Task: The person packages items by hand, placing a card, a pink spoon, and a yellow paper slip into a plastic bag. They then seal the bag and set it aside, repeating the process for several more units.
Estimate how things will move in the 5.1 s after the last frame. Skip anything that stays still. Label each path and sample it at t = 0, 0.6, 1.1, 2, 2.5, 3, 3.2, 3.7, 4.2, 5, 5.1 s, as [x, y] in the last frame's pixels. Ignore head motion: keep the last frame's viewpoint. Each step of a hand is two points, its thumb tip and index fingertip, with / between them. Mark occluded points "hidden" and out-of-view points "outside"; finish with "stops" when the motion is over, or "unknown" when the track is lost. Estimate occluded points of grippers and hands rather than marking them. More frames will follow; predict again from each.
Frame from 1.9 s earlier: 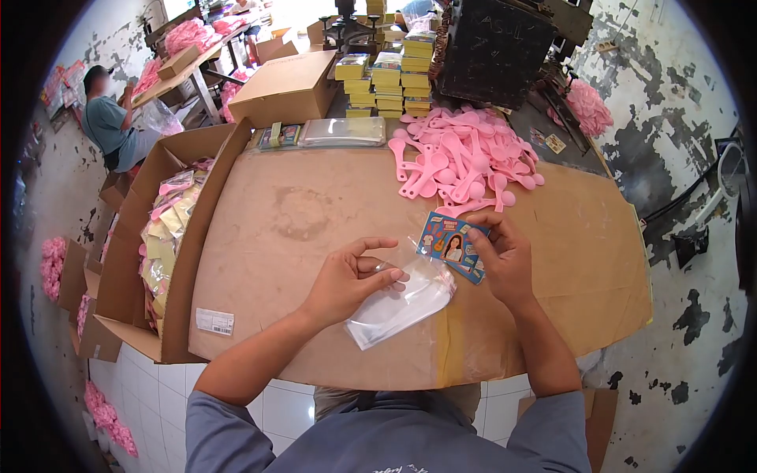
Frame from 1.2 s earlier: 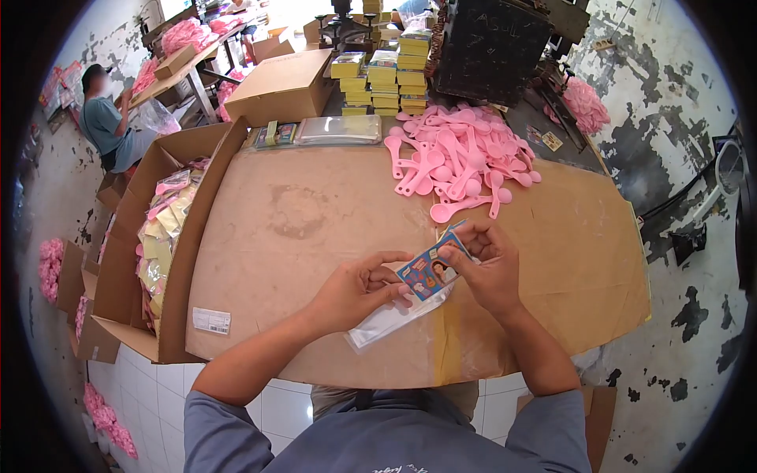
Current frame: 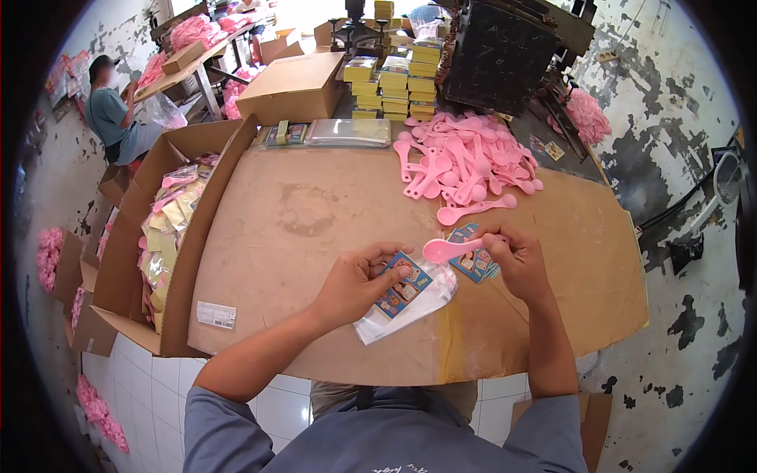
blue picture card with yellow back: [400, 284] [398, 303] [399, 306] [399, 292] [419, 290] [400, 313] [399, 318] [399, 304] [404, 304] [421, 292] [421, 293]
clear plastic bag: [396, 287] [403, 298] [404, 299] [396, 295] [409, 298] [396, 314] [396, 317] [399, 302] [404, 301] [421, 291] [421, 293]
pink plastic spoon: [457, 248] [441, 279] [429, 280] [413, 298] [403, 307] [373, 334] [372, 339] hidden hidden hidden hidden
left hand: [406, 269]/[412, 252] [414, 289]/[419, 277] [410, 283]/[411, 275] [386, 260]/[404, 231] [407, 272]/[418, 253] [400, 278]/[404, 249] [406, 285]/[409, 254] [397, 267]/[402, 237] [402, 264]/[408, 249] [400, 271]/[412, 259] [400, 270]/[412, 259]
right hand: [483, 239]/[474, 240] [454, 253]/[450, 250] [437, 245]/[431, 217] [432, 284]/[433, 272] [430, 262]/[438, 257] [413, 266]/[414, 247] [418, 257]/[423, 243] [593, 215]/[594, 206] [443, 286]/[436, 257] [446, 265]/[436, 259] [446, 267]/[437, 260]

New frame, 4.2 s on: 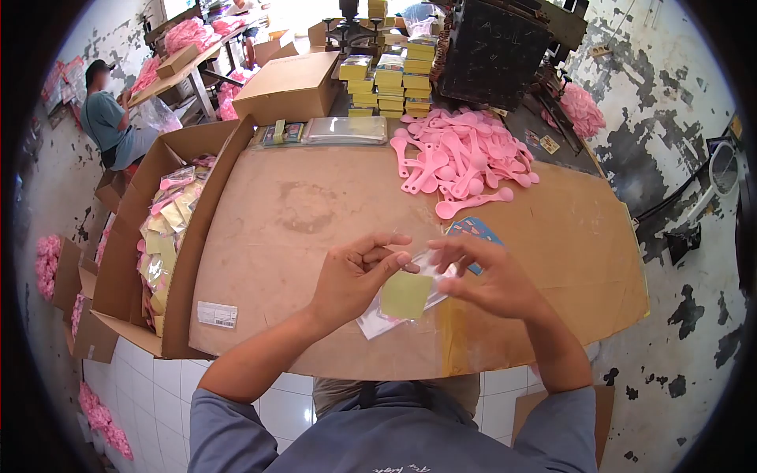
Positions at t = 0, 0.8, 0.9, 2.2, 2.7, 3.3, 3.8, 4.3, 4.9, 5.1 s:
blue picture card with yellow back: [406, 296] [423, 284] [423, 285] [175, 167] hidden hidden hidden hidden hidden hidden
clear plastic bag: [406, 293] [423, 283] [423, 285] [179, 162] hidden hidden hidden hidden hidden hidden
blue picture card with yellow back: [472, 240] [472, 240] [472, 240] [472, 240] [476, 232] [457, 243] [463, 226] [436, 242] [392, 272] [385, 269]
clear plastic bag: hidden hidden hidden [402, 291] [406, 288] [399, 279] [399, 276] [410, 273] [392, 279] [390, 278]
pink plastic spoon: [465, 203] [465, 203] [465, 203] [465, 203] [465, 203] [465, 203] [465, 203] [465, 203] [460, 211] [445, 222]
left hand: [403, 256]/[408, 241] [402, 263]/[413, 251] [401, 262]/[413, 251] [218, 193]/[255, 156] [405, 270]/[396, 261] [388, 245]/[385, 223] [406, 261]/[400, 237] [409, 265]/[409, 236] [401, 256]/[406, 241] [397, 252]/[402, 236]
right hand: [444, 276]/[436, 248] [446, 256]/[436, 250] [447, 259]/[437, 252] [492, 230]/[493, 214] [487, 239]/[489, 228] [457, 252]/[453, 242] [465, 241]/[462, 225] [447, 251]/[445, 234] [464, 211]/[461, 200] [455, 219]/[448, 207]

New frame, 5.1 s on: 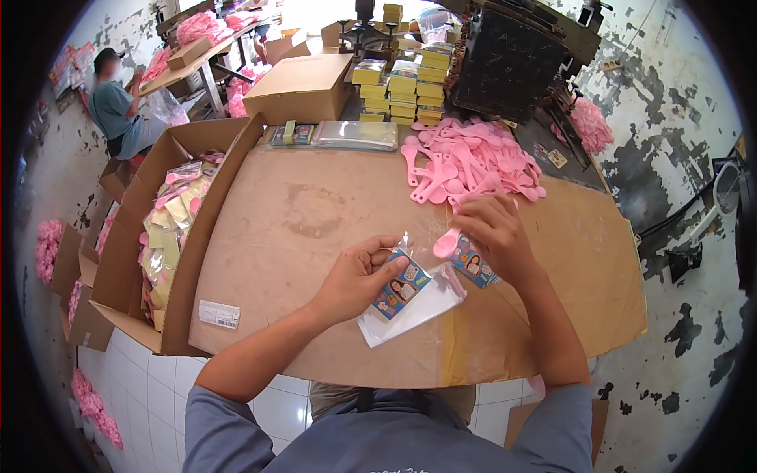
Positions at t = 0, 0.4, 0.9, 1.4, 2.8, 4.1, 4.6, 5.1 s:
blue picture card with yellow back: [399, 285] [400, 308] [400, 303] [400, 307] [388, 317] [406, 324] [408, 323] [409, 314]
clear plastic bag: [396, 287] [403, 304] [405, 298] [404, 303] [397, 308] [408, 316] [410, 313] [409, 308]
pink plastic spoon: [454, 235] [440, 255] [462, 244] [448, 263] [393, 307] hidden hidden hidden
left hand: [406, 263]/[410, 247] [410, 272]/[420, 264] [413, 277]/[422, 257] [414, 278]/[421, 265] [414, 275]/[419, 289] [418, 293]/[423, 263] [419, 292]/[428, 260] [411, 282]/[420, 250]
right hand: [464, 232]/[458, 220] [454, 251]/[440, 237] [472, 241]/[461, 227] [458, 259]/[445, 245] [433, 276]/[432, 237] [437, 261]/[438, 252] [449, 280]/[456, 263] [532, 233]/[532, 232]

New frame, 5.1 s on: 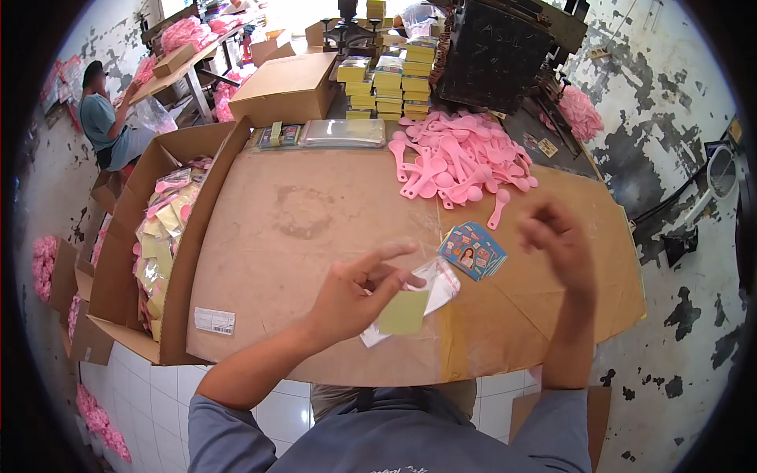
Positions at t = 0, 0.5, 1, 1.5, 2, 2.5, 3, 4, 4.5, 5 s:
blue picture card with yellow back: [403, 311] [407, 304] [415, 291] [419, 293] [417, 295] [413, 284] [302, 174] hidden hidden hidden
clear plastic bag: [403, 305] [407, 296] [415, 290] [419, 292] [417, 295] [413, 284] [309, 176] hidden hidden hidden
pink plastic spoon: hidden hidden hidden hidden [415, 327] [416, 315] [344, 188] hidden hidden hidden
blue picture card with yellow back: [471, 252] [471, 252] [471, 252] [471, 252] [471, 252] [471, 252] [464, 250] [474, 246] [449, 294] [458, 242]
clear plastic bag: hidden hidden hidden hidden hidden hidden [403, 302] [410, 295] [400, 292] [405, 281]
left hand: [403, 279]/[411, 246] [399, 261]/[404, 235] [402, 265]/[408, 251] [404, 273]/[414, 266] [400, 266]/[410, 260] [394, 258]/[403, 245] [283, 190]/[291, 176] [402, 274]/[398, 266] [390, 270]/[390, 266] [402, 267]/[394, 236]
right hand: [524, 224]/[525, 223] [563, 217]/[565, 199] [432, 268]/[422, 252] [443, 263]/[434, 258] [440, 270]/[432, 259] [433, 285]/[424, 273] [458, 251]/[454, 244] [486, 247]/[488, 233] [452, 292]/[444, 286] [464, 247]/[461, 236]

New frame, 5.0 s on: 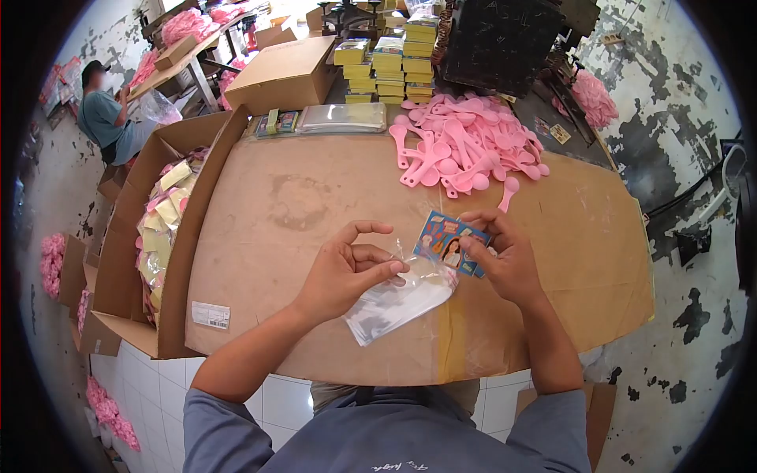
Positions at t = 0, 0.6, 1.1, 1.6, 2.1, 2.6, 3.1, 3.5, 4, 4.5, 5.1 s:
blue picture card with yellow back: [452, 242] [417, 268] [389, 290] [395, 301] [389, 313] [392, 309] [391, 309] [382, 320] [410, 318] [397, 331] [402, 304]
clear plastic bag: [399, 279] [399, 287] [390, 292] [398, 302] [395, 307] [396, 302] [393, 305] [389, 313] [410, 309] [396, 324] [404, 299]
pink plastic spoon: [507, 195] [507, 195] [503, 207] [443, 245] [445, 243] [449, 250] [413, 267] [392, 328] hidden hidden hidden
left hand: [395, 264]/[388, 230] [404, 276]/[405, 240] [399, 269]/[403, 245] [409, 285]/[418, 260] [408, 284]/[416, 256] [406, 281]/[414, 252] [406, 272]/[413, 252] [403, 284]/[416, 255] [405, 290]/[418, 250] [402, 297]/[415, 253] [393, 266]/[402, 238]
right hand: [465, 242]/[462, 231] [443, 259]/[440, 247] [508, 210]/[503, 199] [460, 221]/[465, 188] [466, 219]/[472, 190] [465, 224]/[467, 196] [438, 257]/[439, 228] [429, 292]/[429, 281] [431, 261]/[437, 248] [424, 256]/[428, 244] [599, 217]/[604, 203]

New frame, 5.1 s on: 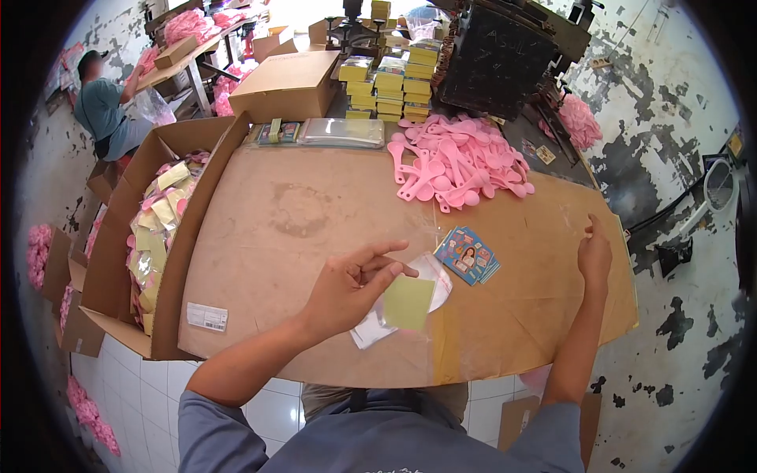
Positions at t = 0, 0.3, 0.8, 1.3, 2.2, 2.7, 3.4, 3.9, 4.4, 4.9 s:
blue picture card with yellow back: [408, 303] [410, 297] [412, 291] [413, 293] [410, 291] [357, 210] hidden hidden hidden hidden
clear plastic bag: [408, 299] [410, 295] [412, 289] [413, 292] [410, 292] [362, 219] hidden hidden hidden hidden
pink plastic spoon: hidden hidden hidden hidden [414, 322] [386, 248] hidden hidden hidden hidden
blue picture card with yellow back: [465, 254] [465, 254] [465, 254] [465, 254] [465, 254] [465, 254] [475, 247] [444, 297] [459, 246] [441, 270]
clear plastic bag: hidden hidden hidden hidden hidden [396, 304] [401, 299] [395, 293] [402, 284] [404, 290]
left hand: [397, 270]/[405, 245] [398, 264]/[407, 249] [396, 270]/[404, 259] [394, 274]/[406, 263] [392, 270]/[403, 258] [339, 221]/[346, 204] [400, 276]/[395, 267] [385, 259]/[386, 252] [399, 272]/[394, 245] [405, 284]/[403, 248]
right hand: [581, 231]/[585, 218] [450, 280]/[444, 257] [431, 269]/[424, 257] [441, 269]/[431, 264] [431, 276]/[427, 254] [464, 242]/[460, 224] [486, 245]/[489, 235] [444, 300]/[436, 290] [460, 252]/[459, 240] [446, 273]/[445, 255]

